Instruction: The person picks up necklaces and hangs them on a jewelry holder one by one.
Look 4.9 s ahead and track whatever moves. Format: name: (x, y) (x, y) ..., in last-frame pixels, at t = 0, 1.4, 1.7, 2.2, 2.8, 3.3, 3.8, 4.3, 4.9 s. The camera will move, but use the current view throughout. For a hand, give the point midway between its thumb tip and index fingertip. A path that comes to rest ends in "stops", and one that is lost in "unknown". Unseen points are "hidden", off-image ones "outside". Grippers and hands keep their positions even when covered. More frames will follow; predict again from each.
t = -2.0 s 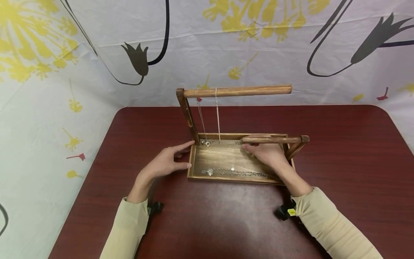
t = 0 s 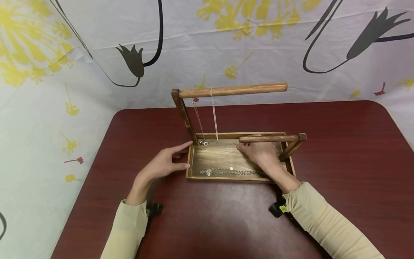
thin chain necklace with ring pendant: (224, 142) (224, 146) (225, 148) (225, 151) (226, 153) (227, 159) (227, 164) (231, 160) (234, 155)
right hand: (247, 150) (241, 146) (241, 147) (240, 148) (239, 150) (236, 158) (237, 156) (242, 147) (249, 140)

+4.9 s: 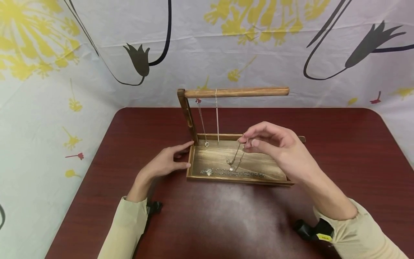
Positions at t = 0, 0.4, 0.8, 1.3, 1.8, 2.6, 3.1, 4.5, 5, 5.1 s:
thin chain necklace with ring pendant: (236, 155) (244, 151) (252, 148) (267, 138) (276, 140) (309, 142) (322, 139) (309, 118) (306, 116) (303, 116)
right hand: (251, 140) (258, 137) (267, 134) (281, 128) (296, 132) (337, 120) (355, 112) (333, 87) (326, 83) (324, 82)

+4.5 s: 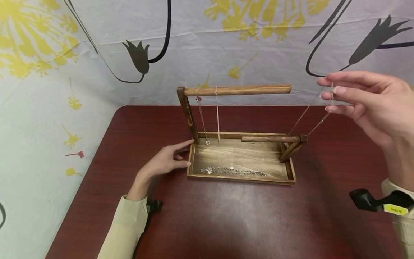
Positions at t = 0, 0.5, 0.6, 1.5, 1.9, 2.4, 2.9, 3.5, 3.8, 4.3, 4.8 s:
thin chain necklace with ring pendant: (312, 117) (308, 115) (306, 114) (289, 110) (281, 109) (273, 108) (267, 110) (253, 115) (248, 115) (246, 115) (238, 113)
right hand: (337, 84) (329, 80) (328, 79) (303, 74) (292, 75) (282, 76) (269, 79) (250, 86) (250, 86) (247, 92) (243, 88)

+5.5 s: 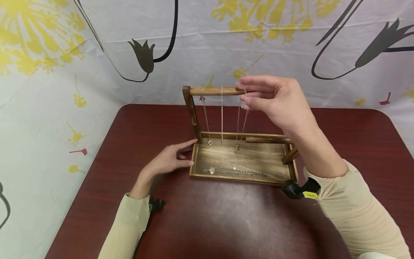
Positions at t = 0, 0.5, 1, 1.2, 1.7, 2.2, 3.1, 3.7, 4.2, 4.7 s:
right hand: (244, 91) (241, 92) (242, 92) (242, 93) (245, 94) (254, 97) (269, 110) (279, 120) (279, 129) (274, 142)

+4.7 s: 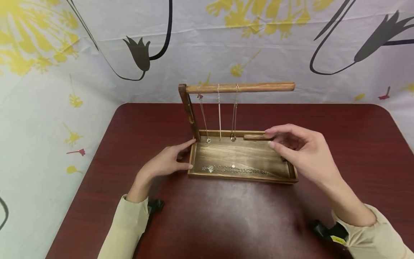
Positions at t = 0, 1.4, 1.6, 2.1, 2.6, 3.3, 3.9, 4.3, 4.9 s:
right hand: (272, 139) (265, 155) (265, 156) (264, 159) (264, 161) (260, 165) (259, 169) stops

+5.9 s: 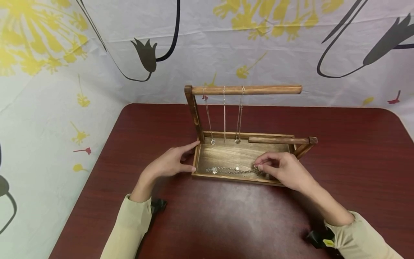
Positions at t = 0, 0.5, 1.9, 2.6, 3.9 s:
silver link necklace with charms: (237, 171) (237, 171) (244, 170) (251, 166) (267, 160)
right hand: (261, 167) (260, 167) (261, 161) (266, 155) (282, 144)

